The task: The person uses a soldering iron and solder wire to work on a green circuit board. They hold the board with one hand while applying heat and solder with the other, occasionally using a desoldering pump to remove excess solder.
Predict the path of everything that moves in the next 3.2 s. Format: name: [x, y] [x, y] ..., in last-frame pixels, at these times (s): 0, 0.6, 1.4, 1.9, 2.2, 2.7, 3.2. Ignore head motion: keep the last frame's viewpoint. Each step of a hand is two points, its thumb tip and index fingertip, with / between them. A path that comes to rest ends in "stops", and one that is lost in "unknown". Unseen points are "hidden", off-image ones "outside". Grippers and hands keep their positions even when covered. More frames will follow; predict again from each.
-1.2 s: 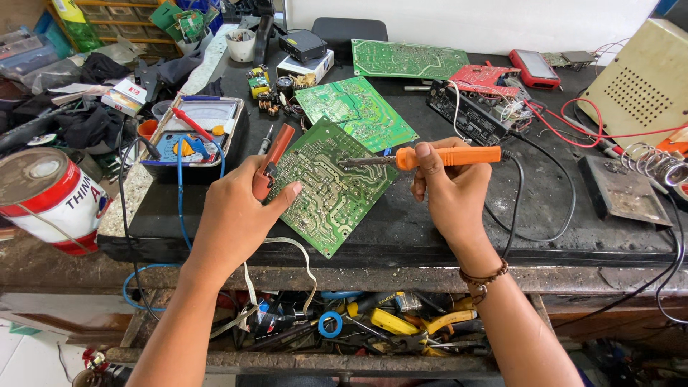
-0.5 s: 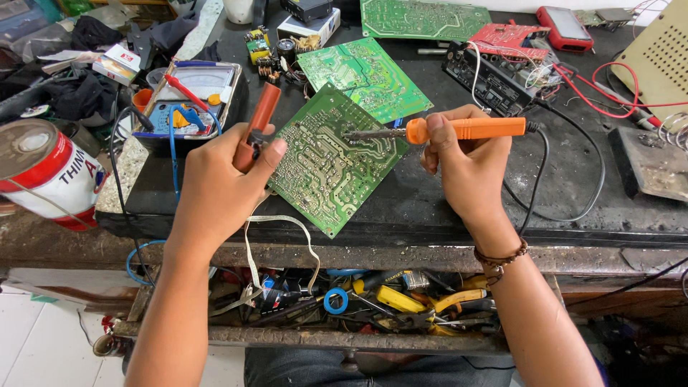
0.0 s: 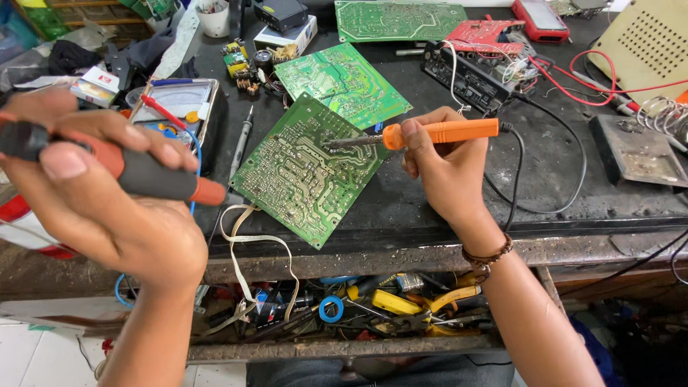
orange soldering iron: [417, 134] [417, 134] [419, 135] [420, 127] [420, 128] [424, 129] [443, 122]
red and black desoldering pump: [91, 157] [217, 100] [238, 103] [241, 104] [243, 109] [283, 80] [128, 110]
left hand: [74, 150]/[77, 117] [243, 92]/[222, 78] [258, 95]/[244, 74] [262, 98]/[238, 72] [262, 101]/[244, 83] [305, 81]/[292, 64] [90, 105]/[109, 61]
right hand: [409, 122]/[412, 135] [410, 122]/[410, 135] [412, 122]/[412, 134] [412, 113]/[410, 138] [412, 112]/[411, 139] [428, 107]/[419, 128] [450, 101]/[438, 127]

